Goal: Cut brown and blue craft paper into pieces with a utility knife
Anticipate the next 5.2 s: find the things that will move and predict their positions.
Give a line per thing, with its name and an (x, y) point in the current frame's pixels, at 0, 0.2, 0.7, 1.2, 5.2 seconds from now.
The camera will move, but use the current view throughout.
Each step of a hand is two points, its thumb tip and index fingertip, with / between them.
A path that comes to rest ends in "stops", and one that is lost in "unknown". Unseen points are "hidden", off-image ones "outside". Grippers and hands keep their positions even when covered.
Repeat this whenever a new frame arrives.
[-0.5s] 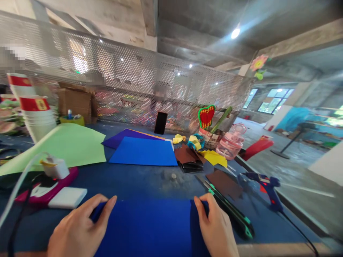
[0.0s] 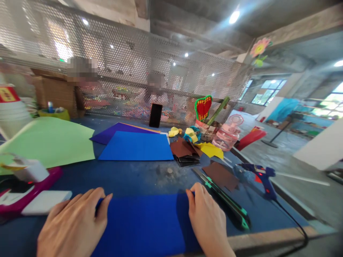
dark blue craft paper sheet: (146, 224) (147, 224) (147, 226) (141, 227) (152, 214)
left hand: (108, 196)/(99, 204) (110, 197)/(102, 203) (103, 221)/(124, 205) (130, 254)/(155, 218) unknown
right hand: (191, 187)/(192, 197) (190, 189)/(192, 197) (189, 192)/(192, 197) (188, 192)/(191, 196) (201, 235)/(207, 225)

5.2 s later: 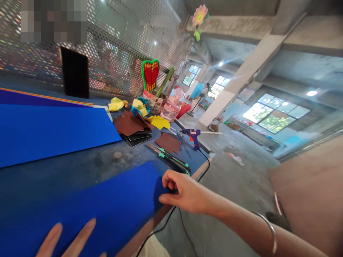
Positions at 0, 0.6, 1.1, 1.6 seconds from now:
dark blue craft paper sheet: (99, 218) (94, 217) (75, 237) (95, 221)
right hand: (161, 201)/(165, 190) (171, 192)/(172, 186) (107, 205)/(96, 208) (111, 223)/(121, 216)

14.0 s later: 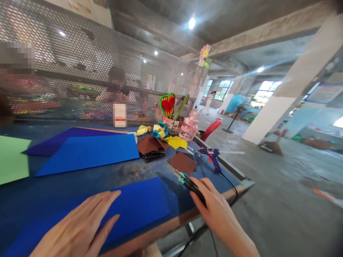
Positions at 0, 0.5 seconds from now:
black and green utility knife: (192, 187) (186, 192)
left hand: (113, 220)/(119, 192) (142, 214)/(143, 180)
right hand: (194, 191)/(188, 179) (197, 200)/(188, 186)

